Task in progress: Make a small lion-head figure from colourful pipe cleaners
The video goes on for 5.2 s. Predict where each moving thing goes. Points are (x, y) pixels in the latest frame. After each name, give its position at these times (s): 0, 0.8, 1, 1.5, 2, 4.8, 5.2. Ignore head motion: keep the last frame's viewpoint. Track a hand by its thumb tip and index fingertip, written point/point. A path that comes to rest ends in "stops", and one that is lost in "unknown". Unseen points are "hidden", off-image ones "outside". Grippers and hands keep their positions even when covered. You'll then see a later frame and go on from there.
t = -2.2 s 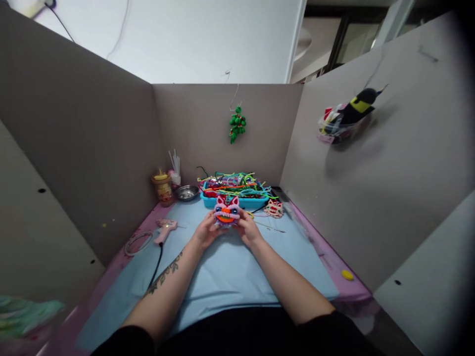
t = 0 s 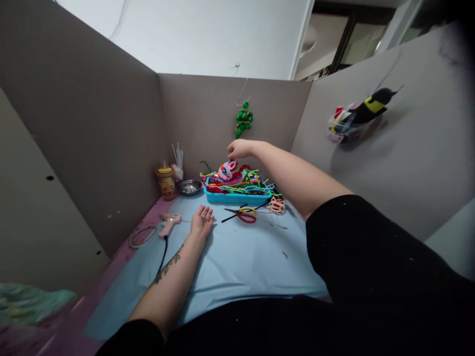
pink and purple pipe-cleaner lion head: (227, 172) (232, 178) (224, 188) (197, 201) (195, 199) (200, 198) (203, 202)
left hand: (203, 206)/(204, 207) (204, 206)/(205, 208) (203, 208)/(204, 209) (193, 213)/(193, 216) (198, 215)/(196, 215) (195, 203)/(184, 196) (190, 202)/(185, 199)
right hand: (231, 159)/(230, 159) (233, 167)/(232, 165) (226, 173)/(224, 173) (200, 189)/(198, 189) (197, 189)/(195, 190) (213, 209)/(215, 202) (213, 215)/(210, 201)

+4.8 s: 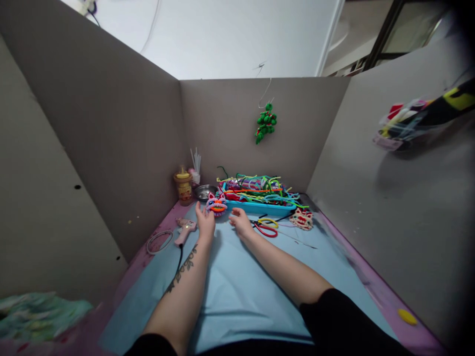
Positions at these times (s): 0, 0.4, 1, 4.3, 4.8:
left hand: (212, 210)/(200, 202) (206, 208)/(201, 205) (211, 217)/(199, 203) (210, 216)/(210, 202) (210, 216)/(211, 203)
right hand: (230, 218)/(232, 210) (230, 224)/(227, 209) (226, 219)/(222, 203) unknown

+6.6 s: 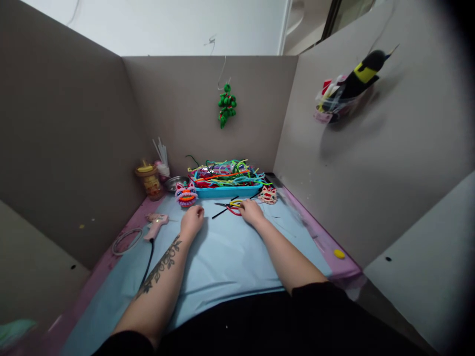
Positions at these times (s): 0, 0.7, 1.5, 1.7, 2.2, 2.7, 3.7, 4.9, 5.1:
scissors with red and yellow handles: (234, 207) (237, 202) (269, 212) (277, 214) stops
left hand: (201, 211)/(203, 211) (203, 215)/(207, 214) (213, 219)/(215, 219) (210, 217)/(210, 216) (211, 217)/(211, 212) (213, 217)/(214, 214) (213, 218)/(216, 213) (221, 222)/(225, 220) (222, 222)/(225, 221)

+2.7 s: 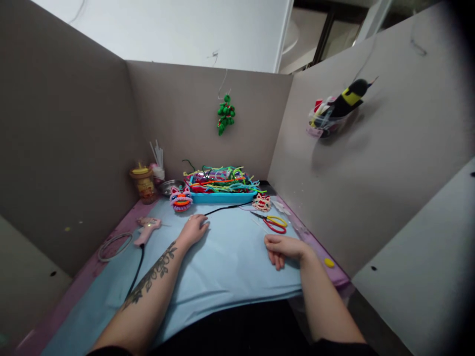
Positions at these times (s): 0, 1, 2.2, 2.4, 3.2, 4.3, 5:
left hand: (208, 224)/(209, 220) (208, 224)/(211, 220) (217, 229)/(220, 227) (217, 229)/(220, 228) (219, 234)/(223, 233) (219, 235)/(223, 235) (220, 239)/(225, 238)
right hand: (264, 243)/(270, 245) (233, 217)/(236, 219) (220, 187)/(216, 183) (222, 177)/(220, 172) (217, 186)/(216, 187) (220, 172)/(219, 172) (217, 176)/(214, 177)

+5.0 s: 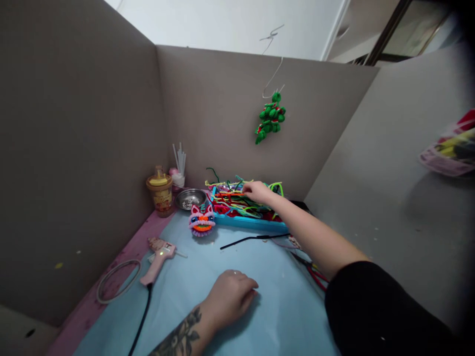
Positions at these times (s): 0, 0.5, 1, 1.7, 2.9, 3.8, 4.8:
red pipe cleaner: hidden hidden (230, 185) (219, 263) (247, 304) (249, 308) (242, 306)
left hand: (252, 294)/(258, 293) (249, 294)/(256, 291) (252, 297)/(259, 295) (215, 240)/(218, 230) (245, 271)/(245, 280) (251, 274)/(246, 285) (226, 248)/(208, 226)
right hand: (247, 193)/(242, 194) (227, 192)/(225, 193) (227, 172)/(227, 171) (247, 280)/(241, 285) (254, 270)/(252, 259) (254, 271)/(254, 267) (255, 267)/(257, 268)

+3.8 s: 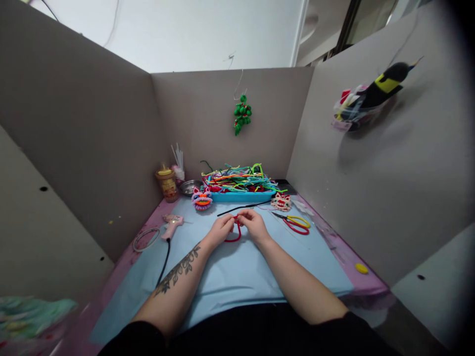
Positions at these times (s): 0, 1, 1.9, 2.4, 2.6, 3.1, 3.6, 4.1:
red pipe cleaner: (236, 239) (231, 240) (231, 240) (231, 241) (231, 241) (239, 214) stops
left hand: (235, 219)/(234, 228) (219, 212)/(206, 201) (215, 207)/(201, 198) (213, 206)/(200, 196) (218, 206)/(212, 198) (240, 224)/(237, 212) (237, 225)/(234, 224) (234, 220)/(230, 223)
right hand: (237, 217)/(238, 216) (238, 214)/(241, 217) (238, 215)/(240, 218) (238, 216)/(240, 218) (238, 215)/(240, 218) (250, 206)/(252, 209) (258, 203)/(259, 207) (258, 205)/(259, 205)

